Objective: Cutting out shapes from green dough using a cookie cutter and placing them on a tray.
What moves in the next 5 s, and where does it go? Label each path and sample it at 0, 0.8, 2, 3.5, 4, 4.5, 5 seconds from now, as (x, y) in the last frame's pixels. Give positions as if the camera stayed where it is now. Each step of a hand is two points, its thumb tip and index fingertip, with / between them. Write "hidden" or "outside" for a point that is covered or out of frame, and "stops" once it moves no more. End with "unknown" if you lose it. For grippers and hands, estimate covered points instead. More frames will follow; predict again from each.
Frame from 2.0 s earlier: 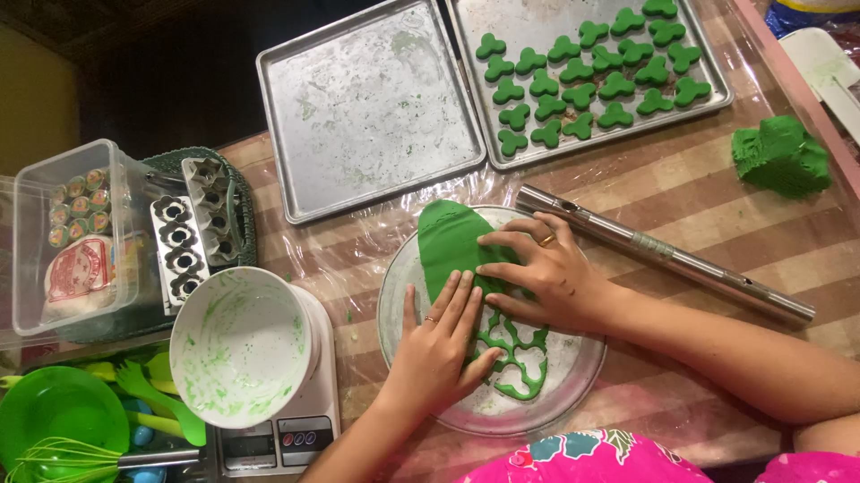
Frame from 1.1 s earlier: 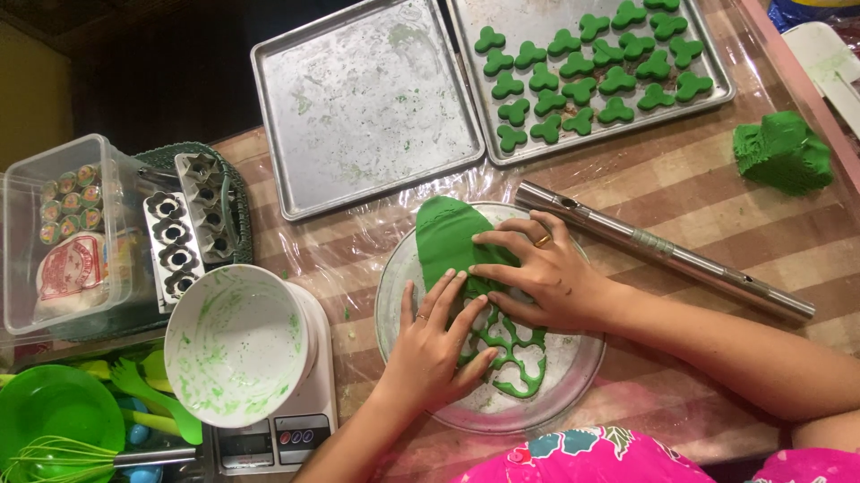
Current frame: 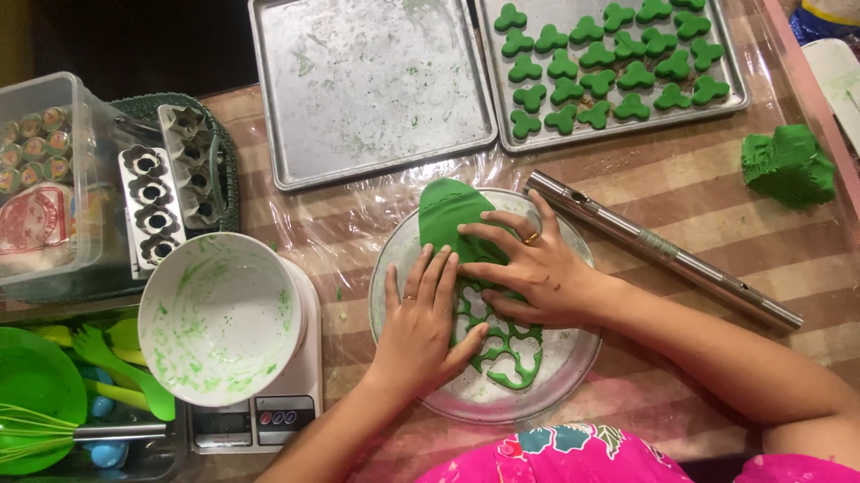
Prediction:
small metal cookie cutter: hidden hidden hidden (476, 313) (479, 322) (483, 325) (486, 329)
left hand: (488, 325)/(455, 258) (488, 323)/(457, 258) (487, 325)/(461, 259) (479, 324)/(474, 313) (482, 332)/(482, 317) (480, 331)/(482, 318) (481, 332)/(484, 303)
right hand: (485, 295)/(462, 269) (490, 294)/(463, 263) (488, 287)/(471, 275) (493, 331)/(485, 318) (497, 333)/(479, 322) (500, 334)/(477, 329) (487, 342)/(482, 322)

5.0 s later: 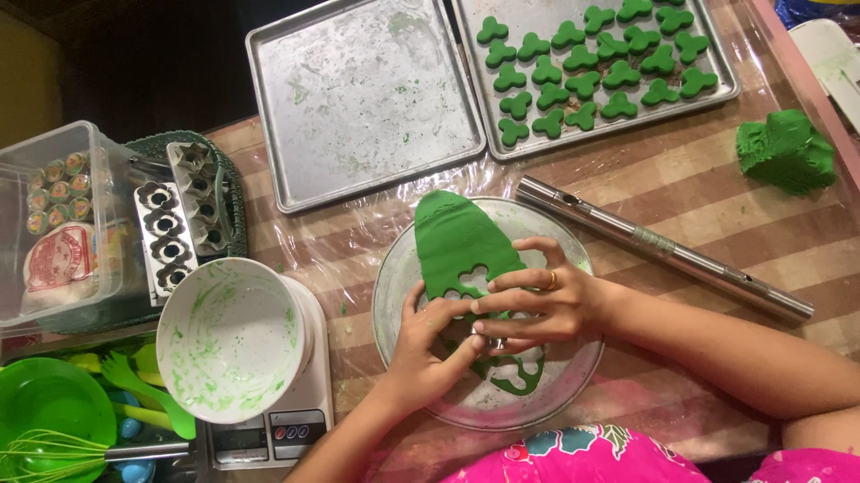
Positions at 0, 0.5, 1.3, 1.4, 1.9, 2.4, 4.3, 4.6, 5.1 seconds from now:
small metal cookie cutter: (480, 337) (490, 300) (482, 297) (482, 297) (487, 300) (487, 300) (487, 300) (487, 300) (501, 260)
green three-lobed dough cutout: hidden (448, 304) (480, 322) (480, 322) (486, 320) (504, 292) (525, 26) stops
left hand: (479, 340)/(481, 311) (457, 317)/(438, 286) (479, 328)/(476, 315) (477, 327)/(476, 310) (478, 325)/(472, 318) (477, 322)/(468, 306) (444, 304)/(437, 280) (439, 300)/(436, 271) (463, 313)/(463, 283)
right hand: (484, 350)/(476, 330) (483, 333)/(467, 275) (483, 327)/(479, 308) (482, 327)/(482, 307) (487, 329)/(483, 305) (509, 304)/(500, 286) (484, 41)/(502, 44) (485, 314)/(469, 268) (487, 283)/(487, 241)

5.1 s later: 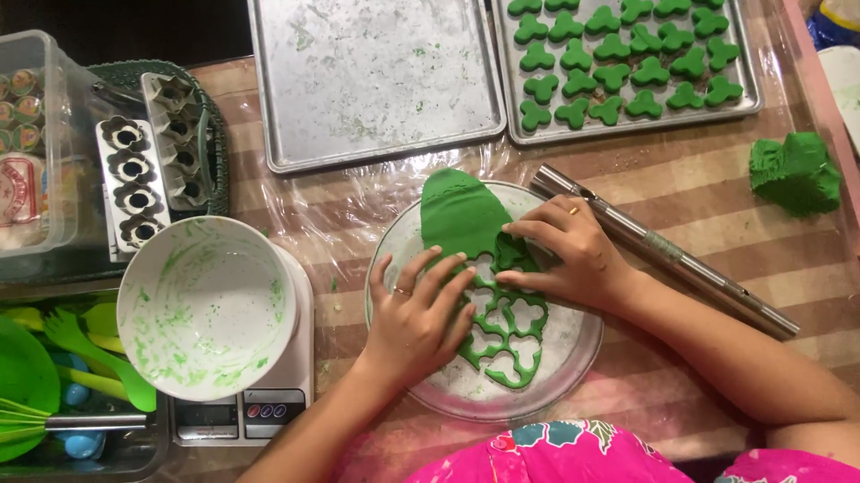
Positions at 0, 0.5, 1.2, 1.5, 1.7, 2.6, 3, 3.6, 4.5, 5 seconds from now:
left hand: (470, 304)/(473, 271) (499, 321)/(504, 277) (501, 320)/(502, 275) (493, 318)/(493, 272) (495, 320)/(496, 276) (499, 322)/(502, 281) (500, 323)/(505, 282) (508, 330)/(509, 274) stops
right hand: (497, 274)/(502, 230) (530, 249)/(515, 241) (528, 249)/(517, 245) (527, 253)/(513, 238) (527, 257)/(511, 243) (520, 261)/(514, 246) stops

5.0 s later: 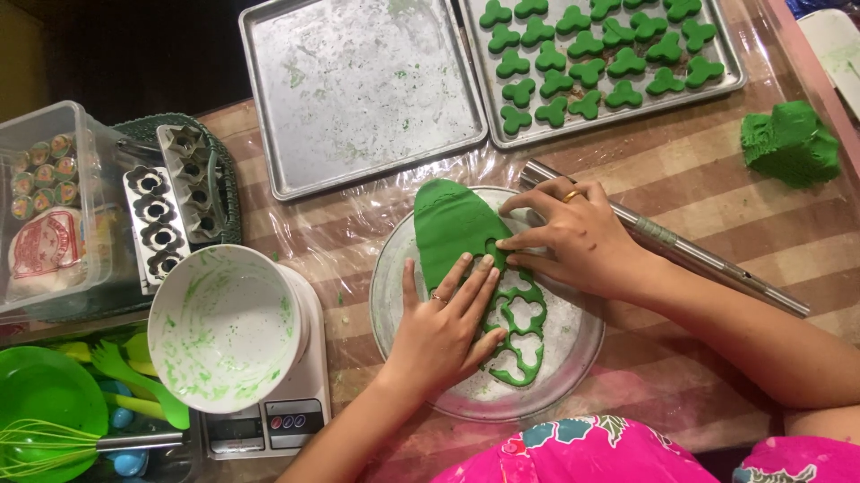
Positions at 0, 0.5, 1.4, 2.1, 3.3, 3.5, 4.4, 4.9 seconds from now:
small metal cookie cutter: (500, 254) (501, 252) (501, 252) (502, 252) (503, 252) (502, 251) (506, 254) (475, 315)
left hand: (504, 327)/(495, 274) (508, 335)/(496, 274) (499, 325)/(479, 263) stops
right hand: (510, 258)/(507, 247) (505, 236)/(499, 221) (493, 271)/(489, 237) (491, 271)/(490, 243) (493, 273)/(491, 242) (492, 272)/(490, 242) (495, 274)/(498, 243) (486, 331)/(482, 315)

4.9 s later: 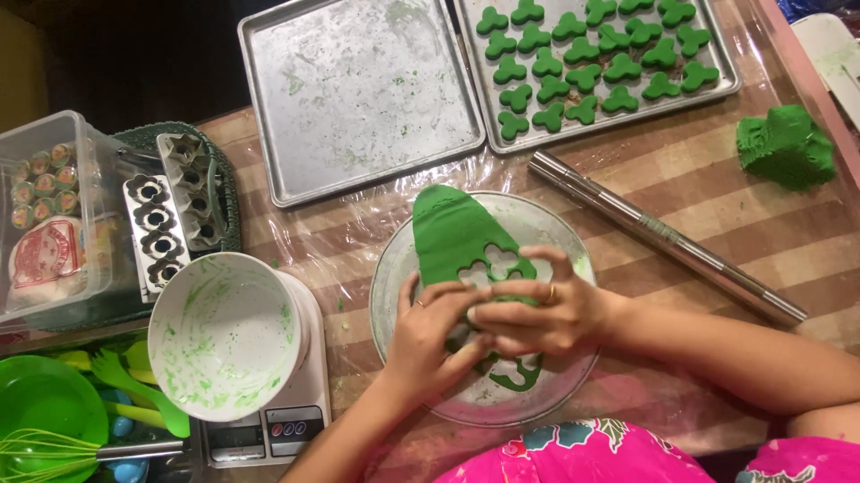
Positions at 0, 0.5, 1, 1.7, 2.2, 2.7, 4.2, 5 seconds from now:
small metal cookie cutter: (474, 322) (475, 324) (475, 327) (475, 328) (477, 339) (487, 333) (489, 298) (490, 298)
green three-lobed dough cutout: hidden hidden hidden hidden hidden (466, 307) (478, 318) (482, 317)
left hand: (486, 334)/(479, 305) (491, 338)/(483, 340) (486, 334)/(480, 315) (485, 335)/(489, 311) (489, 348)/(491, 327) (469, 331)/(466, 287) (478, 329)/(464, 300) (476, 328)/(468, 306)
right hand: (486, 338)/(481, 322) (494, 345)/(472, 327) (489, 348)/(477, 322) (488, 340)/(479, 325) (492, 354)/(479, 337) (498, 345)/(486, 324) (488, 324)/(489, 308) (487, 326)/(489, 306)

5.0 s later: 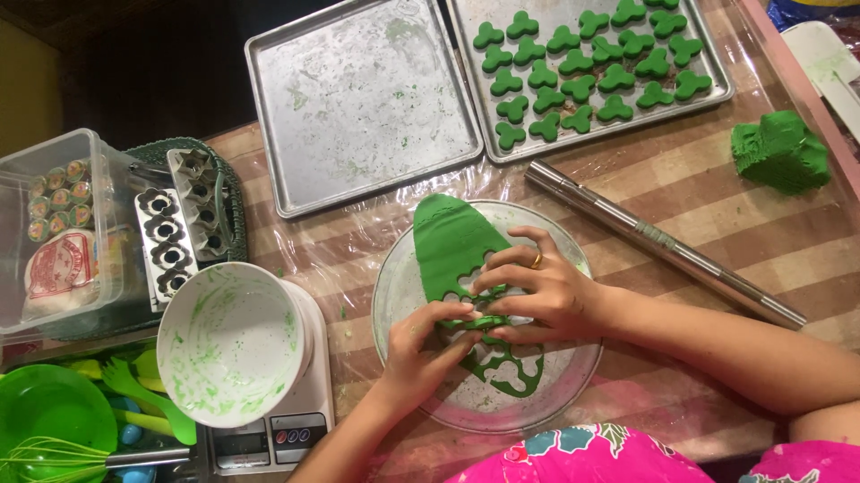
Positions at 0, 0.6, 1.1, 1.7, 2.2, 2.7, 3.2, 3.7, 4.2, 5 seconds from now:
green three-lobed dough cutout: (481, 322) (482, 321) (489, 326) (490, 315) (545, 74) (562, 9) stops
right hand: (486, 331)/(488, 312) (488, 331)/(494, 312) (486, 334)/(489, 317) (497, 318)/(498, 307) (555, 66)/(558, 71) outside (545, 28)/outside (547, 23)/(545, 1) (544, 16)/outside (563, 13)/outside

